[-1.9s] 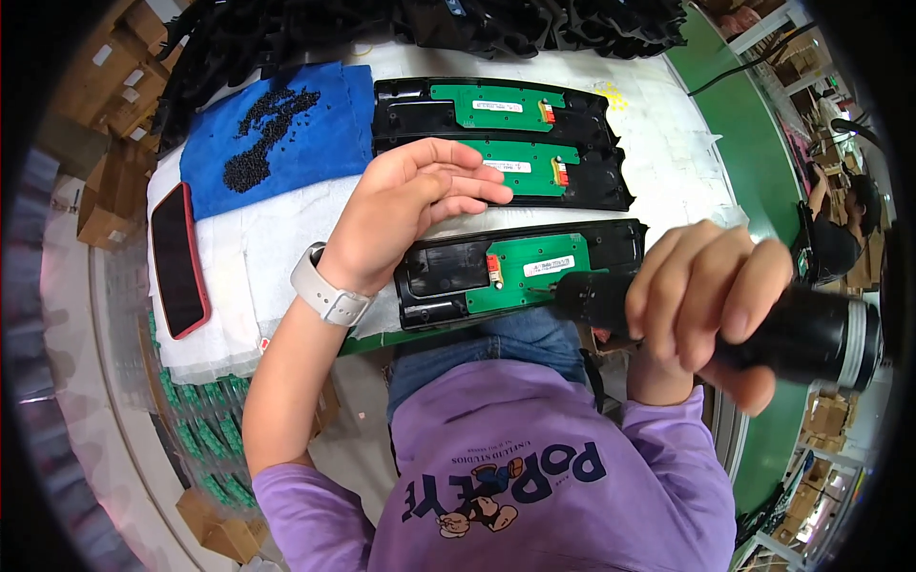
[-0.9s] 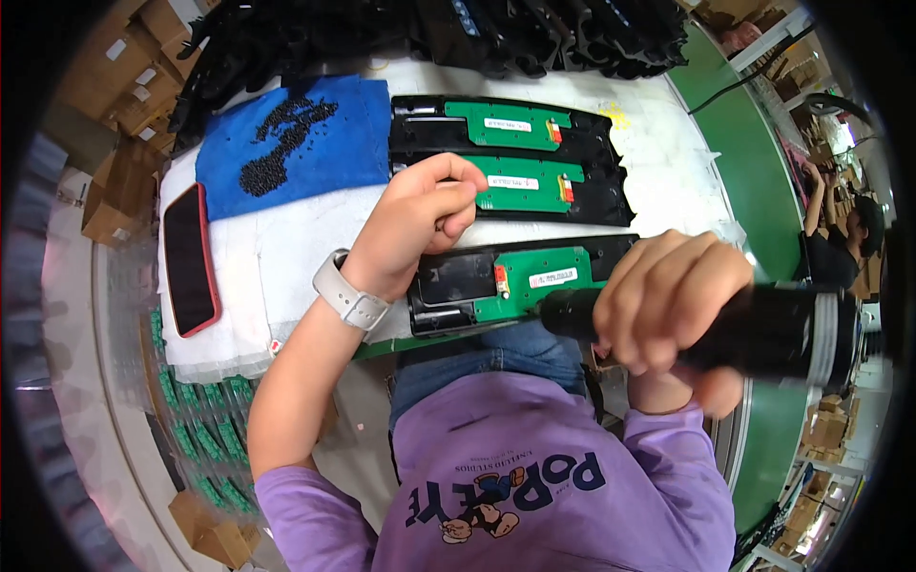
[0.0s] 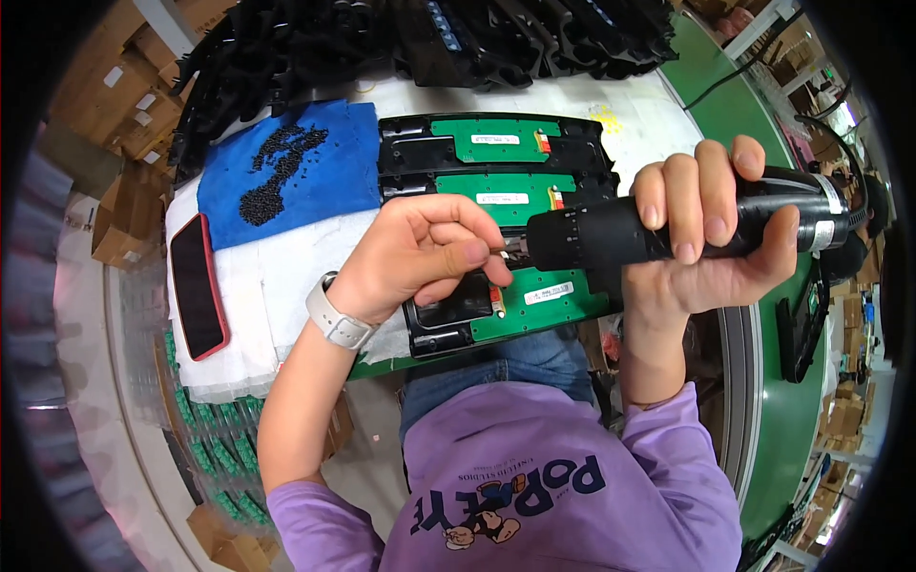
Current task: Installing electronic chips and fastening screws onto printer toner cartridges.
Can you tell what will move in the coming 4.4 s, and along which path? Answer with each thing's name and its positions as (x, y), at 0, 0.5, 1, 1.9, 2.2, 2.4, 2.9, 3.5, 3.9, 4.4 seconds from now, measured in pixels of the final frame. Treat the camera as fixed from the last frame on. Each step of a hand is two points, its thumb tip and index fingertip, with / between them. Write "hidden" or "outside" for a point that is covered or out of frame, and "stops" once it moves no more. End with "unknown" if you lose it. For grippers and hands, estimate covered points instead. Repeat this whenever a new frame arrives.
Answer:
black electric screwdriver: (687, 223) (732, 344) (714, 383) (710, 219) (683, 200) (684, 204) (721, 275) (715, 327) (725, 285) (703, 206)
left hand: (486, 246)/(491, 243) (454, 216)/(475, 207) (457, 211)/(471, 207) (424, 168)/(460, 208) (437, 177)/(474, 217) (442, 181)/(477, 224) (433, 200)/(438, 177) (445, 185)/(468, 192) (442, 193)/(455, 196) (482, 227)/(483, 234)
right hand: (799, 219)/(760, 142) (744, 434)/(740, 341) (685, 457)/(689, 394) (808, 270)/(764, 166) (788, 227)/(736, 128) (786, 223)/(732, 130) (791, 316)/(756, 235) (680, 414)/(697, 325) (743, 336)/(708, 249) (815, 218)/(777, 139)

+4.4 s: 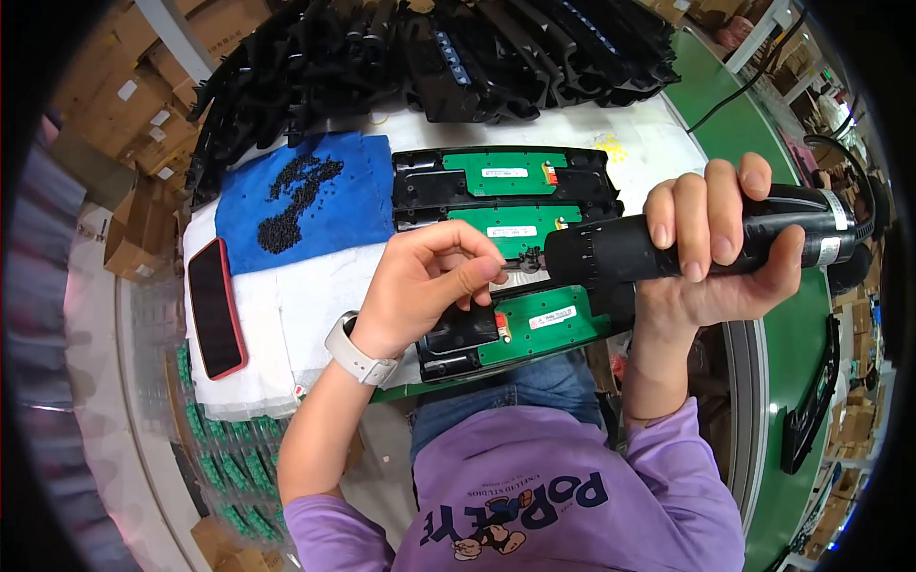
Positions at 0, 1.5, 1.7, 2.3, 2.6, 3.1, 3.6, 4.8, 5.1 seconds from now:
black electric screwdriver: (698, 240) (735, 262) (735, 256) (733, 246) (744, 239) (670, 213) (631, 231) (523, 401) (639, 243)
left hand: (493, 260)/(495, 266) (276, 223)/(257, 222) (276, 220)/(265, 221) (331, 188)/(340, 188) (389, 205)/(400, 202) (451, 271)/(456, 259) (459, 282)/(463, 259) (463, 266)/(469, 257) (455, 274)/(460, 265)
right hand: (807, 244)/(768, 173) (748, 277)/(705, 219) (722, 269)/(698, 216) (657, 273)/(663, 230) (734, 280)/(686, 202) (790, 228)/(720, 136) (763, 202)/(692, 131) (576, 400)/(529, 287) (785, 222)/(719, 143)

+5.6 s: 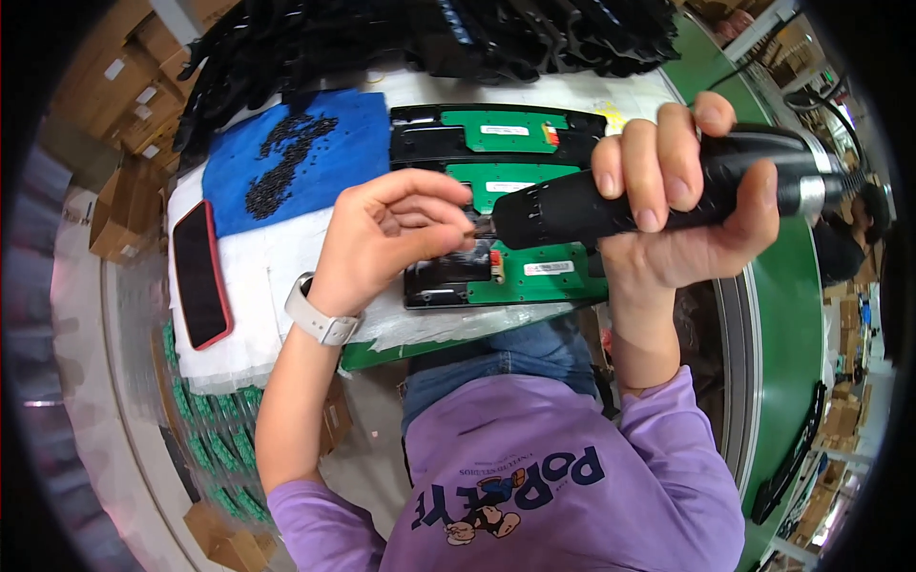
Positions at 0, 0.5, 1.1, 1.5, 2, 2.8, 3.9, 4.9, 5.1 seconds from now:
black electric screwdriver: (666, 190) (757, 260) (761, 277) (821, 250) (698, 161) stops
black panel with green circuit board: (515, 273) (523, 273) (522, 270) (523, 264) (523, 194) (516, 196) (754, 225) (801, 184) (801, 184)
black panel with green circuit board: (501, 186) (501, 186) (501, 186) (501, 186) hidden hidden (743, 216) hidden hidden
black panel with green circuit board: (499, 133) (499, 133) (499, 133) (499, 133) (499, 133) (554, 132) (753, 195) (770, 150) (770, 150)
left hand: (463, 244)/(469, 198) (488, 323)/(496, 271) (480, 319)/(490, 279) (489, 310)/(510, 267) (477, 162)/(465, 145) (570, 270)/(575, 253) (556, 304)/(573, 286) (561, 316)/(577, 298) (561, 323)/(580, 306)
right hand: (779, 188)/(714, 107) (775, 289)/(746, 230) (722, 328)/(713, 269) (811, 268)/(780, 191) (679, 163)/(694, 143) (595, 126)/(592, 126) (752, 227)/(760, 190) (580, 20)/outside (602, 45)/(600, 18)

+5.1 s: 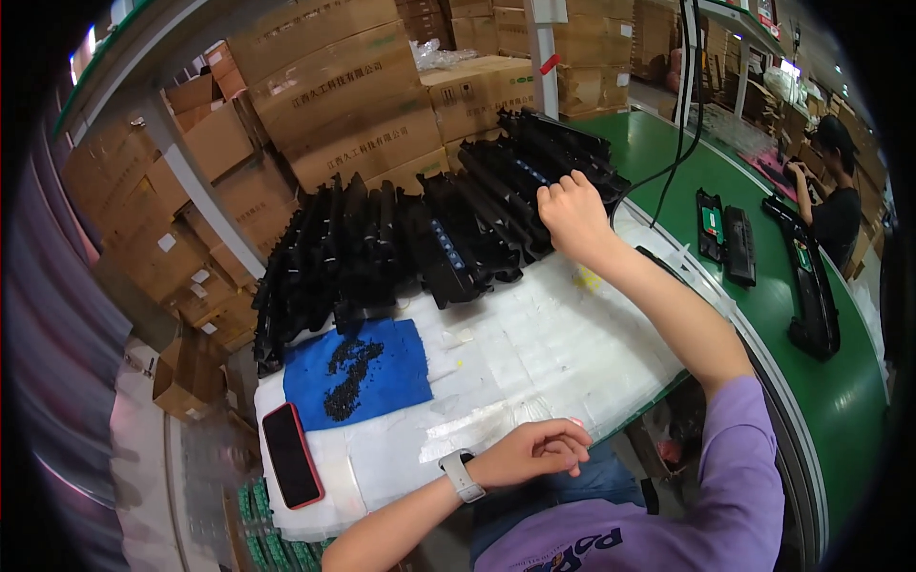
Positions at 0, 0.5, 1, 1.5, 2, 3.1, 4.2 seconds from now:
black panel with blue buttons: (551, 193) (528, 248) (536, 369) (530, 376) stops
left hand: (574, 463)/(591, 446) (561, 444)/(560, 420) (520, 385)/(502, 349) (354, 222)/(318, 222) (342, 247)/(321, 229) (350, 227)/(325, 226) (282, 250)/(281, 252)
right hand: (564, 221)/(555, 198) (610, 294)/(609, 280) (546, 324)/(541, 308) (558, 330)/(556, 327) (525, 302)/(520, 297) (349, 194)/(350, 197) (354, 214)/(339, 223)

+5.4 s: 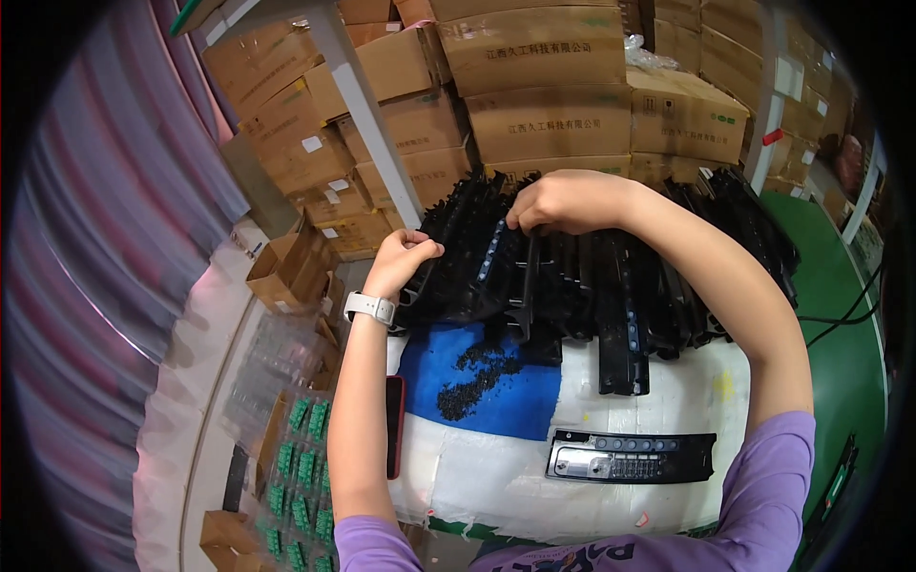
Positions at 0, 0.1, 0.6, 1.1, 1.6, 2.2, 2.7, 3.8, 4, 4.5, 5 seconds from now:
black panel with blue buttons: (631, 458) (631, 458) (631, 458) (631, 458) (631, 458) (651, 410) (642, 404) stops
black panel with white buttons: (437, 250) (434, 256) (440, 249) (483, 380) (620, 482) (650, 453) (649, 466) (640, 465) (643, 461) (660, 432) (592, 302)
black panel with blue buttons: (490, 257) (493, 257) (510, 239) (703, 366) (737, 448) (681, 496) (660, 515) (735, 434) (734, 449) (757, 471) (667, 490)
black panel with blue buttons: (528, 283) (526, 289) (530, 279) (690, 460) (716, 498) (661, 539) (644, 545) (665, 513) (665, 522) stops
left hand: (439, 246)/(429, 241) (436, 248)/(427, 244) (436, 251)/(422, 246) (458, 469)/(425, 421) (589, 512)/(610, 484) (599, 485)/(622, 451) (592, 497)/(602, 476) (618, 541)/(627, 507) (619, 462)/(622, 441) (621, 424)/(619, 425) (594, 241)/(590, 233)
right hand: (545, 235)/(537, 230) (550, 232)/(541, 230) (575, 232)/(566, 220) (769, 431)/(780, 412) (762, 502)/(771, 489) (691, 539)/(697, 530) (660, 540)/(674, 528) (781, 444)/(780, 435) (778, 460)/(778, 452) (791, 482)/(791, 474) (719, 470)/(715, 466)

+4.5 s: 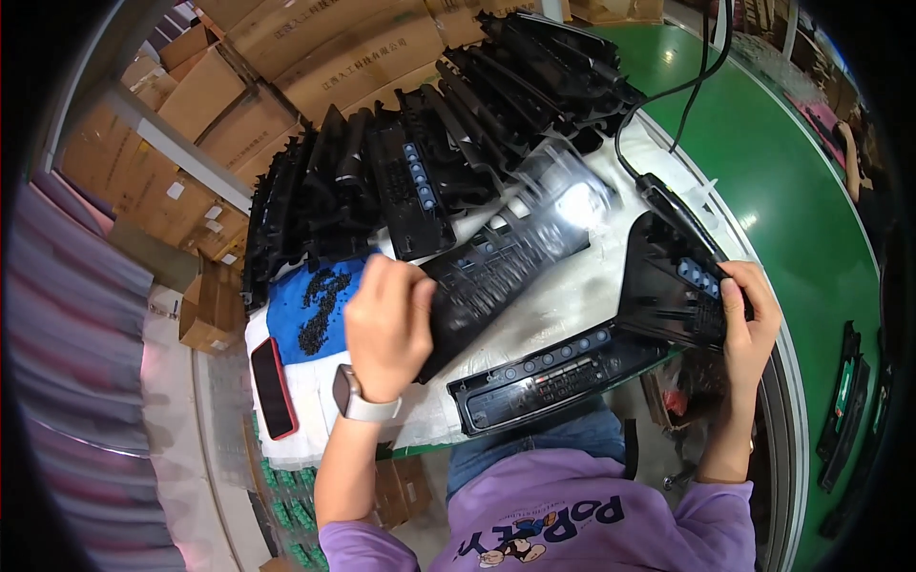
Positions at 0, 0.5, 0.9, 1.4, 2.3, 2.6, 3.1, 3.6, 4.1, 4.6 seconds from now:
black panel with white buttons: (494, 275) (404, 190) (422, 188) (408, 195) hidden hidden hidden hidden hidden hidden
black panel with blue buttons: (680, 283) (566, 340) (520, 320) (515, 310) (510, 301) stops
black panel with blue buttons: (558, 379) (558, 379) (558, 379) (528, 372) (530, 353) stops
green circuit board: hidden hidden hidden hidden (351, 508) (351, 508) (356, 502) (327, 505) (307, 511) (306, 507)
left hand: (424, 281)/(417, 282) (368, 135)/(367, 132) (406, 131)/(383, 127) (441, 322)/(424, 300) (328, 511)/(318, 515) (374, 521)/(358, 527) (364, 510)/(346, 508) (338, 513)/(317, 509) (319, 514)/(303, 517) (310, 516)/(304, 518)
right hand: (729, 280)/(724, 270) (608, 294)/(601, 291) (548, 288)/(537, 268) (544, 407)/(501, 345) (446, 467)/(406, 453) (418, 469)/(380, 463) (377, 467)/(343, 464) (374, 467)/(350, 464) (373, 470)/(354, 465) (368, 472)/(355, 467)

